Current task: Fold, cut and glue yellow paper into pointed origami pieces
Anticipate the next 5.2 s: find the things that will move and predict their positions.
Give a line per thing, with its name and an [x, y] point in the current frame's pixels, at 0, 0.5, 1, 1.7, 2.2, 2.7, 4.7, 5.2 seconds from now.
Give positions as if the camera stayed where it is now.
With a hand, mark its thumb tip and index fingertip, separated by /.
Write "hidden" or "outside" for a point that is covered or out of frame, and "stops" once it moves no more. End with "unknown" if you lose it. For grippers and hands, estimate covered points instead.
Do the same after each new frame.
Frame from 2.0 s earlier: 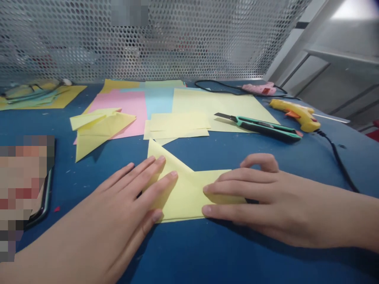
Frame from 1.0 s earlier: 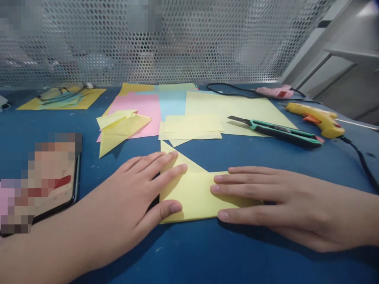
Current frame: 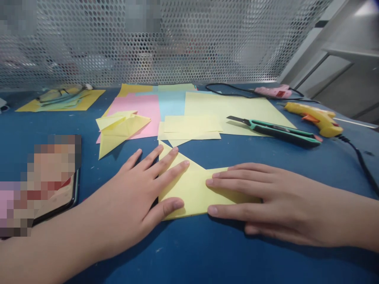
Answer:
folded yellow paper: [191, 189] [191, 189] [191, 188] [195, 188] [198, 188] [202, 187] hidden [198, 186]
left hand: [182, 201]/[189, 163] [186, 208]/[190, 164] [184, 209]/[188, 164] [180, 211]/[189, 164] [177, 208]/[192, 165] [178, 207]/[190, 164] unknown
right hand: [243, 222]/[209, 212] [242, 234]/[207, 212] [243, 242]/[204, 212] [243, 209]/[232, 215] [248, 196]/[220, 212] [303, 205]/[253, 212] unknown

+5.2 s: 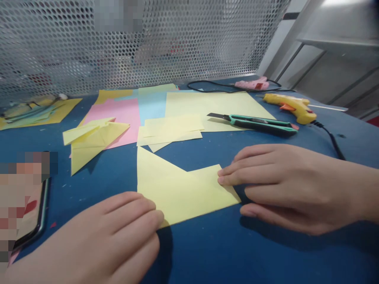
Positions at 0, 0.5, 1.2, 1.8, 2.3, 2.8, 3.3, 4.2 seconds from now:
folded yellow paper: [178, 192] [177, 192] [182, 193] [184, 192] [186, 191] [180, 194] stops
green and black utility knife: [256, 123] [256, 123] [256, 123] [256, 123] [245, 120] [242, 121] [240, 145] [250, 161]
right hand: [239, 207]/[250, 207] [227, 221]/[232, 200] [219, 211]/[206, 188] [219, 206]/[207, 187] [250, 125]/[250, 120] [252, 131]/[237, 119] [256, 152]/[232, 142] [261, 171]/[242, 159]

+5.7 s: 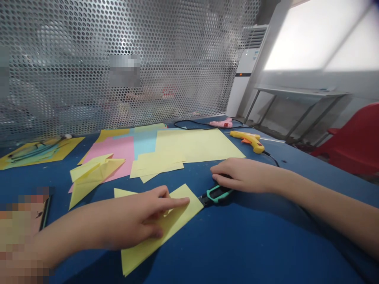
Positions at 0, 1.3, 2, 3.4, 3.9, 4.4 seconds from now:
green and black utility knife: [217, 194] [215, 198] [214, 200] [215, 199] [218, 204] [211, 193]
left hand: [157, 227]/[189, 204] [148, 243]/[186, 199] [148, 241]/[185, 195] [154, 247]/[167, 203] [155, 246]/[159, 209] [154, 247]/[159, 210]
right hand: [213, 179]/[229, 182] [213, 184]/[229, 185] [214, 185]/[230, 187] [214, 186]/[230, 187] [219, 184]/[234, 184] [211, 179]/[228, 182]

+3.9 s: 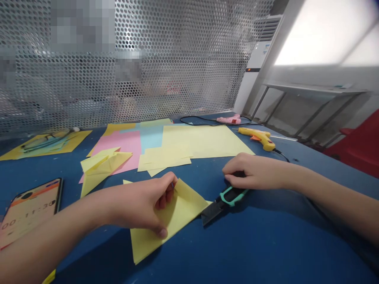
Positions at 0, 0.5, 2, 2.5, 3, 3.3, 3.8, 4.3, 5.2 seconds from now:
green and black utility knife: [228, 200] [220, 188] [218, 207] [223, 214] [215, 193] [216, 205] [211, 214] [208, 215] [210, 224]
left hand: [164, 237]/[168, 202] [163, 238]/[168, 203] [166, 237]/[183, 187] [167, 237]/[175, 198] [165, 237]/[171, 199] [169, 236]/[168, 188] [154, 231]/[153, 215] [153, 233]/[153, 219] [156, 232]/[171, 194]
right hand: [227, 180]/[244, 180] [220, 175]/[238, 178] [213, 191]/[234, 191] [217, 194]/[240, 191] [213, 180]/[235, 178] [207, 186]/[230, 189] [209, 195]/[225, 197] [207, 198]/[213, 204] [212, 200]/[226, 201]

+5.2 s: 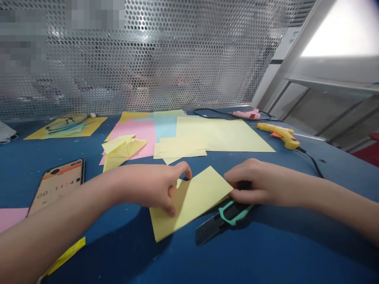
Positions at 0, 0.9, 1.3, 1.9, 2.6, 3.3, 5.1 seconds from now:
folded yellow paper: [186, 200] [186, 202] [187, 198] [188, 197] [188, 197] [180, 208] [176, 211]
green and black utility knife: [229, 214] [239, 201] [214, 210] [212, 213] [211, 214] [213, 213] [241, 144]
left hand: [174, 215]/[186, 182] [156, 227]/[172, 200] [156, 228]/[165, 193] [156, 226]/[166, 194] [155, 225]/[164, 196] [170, 218]/[169, 204] [155, 220]/[161, 197]
right hand: [231, 192]/[248, 193] [219, 183]/[243, 190] [209, 194]/[206, 198] [207, 195]/[205, 201] [209, 195]/[204, 201] [210, 190]/[233, 190] [239, 134]/[252, 146]

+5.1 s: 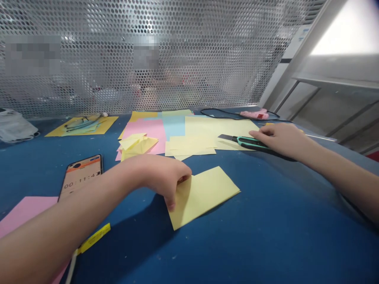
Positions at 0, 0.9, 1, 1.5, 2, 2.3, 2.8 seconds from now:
folded yellow paper: [188, 204] [187, 194] stops
yellow paper strip: [204, 190] [178, 139] [181, 139] [184, 141] [188, 145] stops
left hand: [170, 210]/[175, 189] [169, 142]/[164, 135] [168, 140]/[164, 134] [169, 138]/[164, 133] [164, 168]/[161, 162] [164, 172]/[160, 167] [166, 173]/[162, 168]
right hand: [248, 133]/[261, 144] [254, 143]/[257, 139] [253, 143]/[257, 137] [254, 144]/[257, 138] [257, 135]/[258, 143] [258, 136]/[259, 145] [235, 149]/[229, 150]

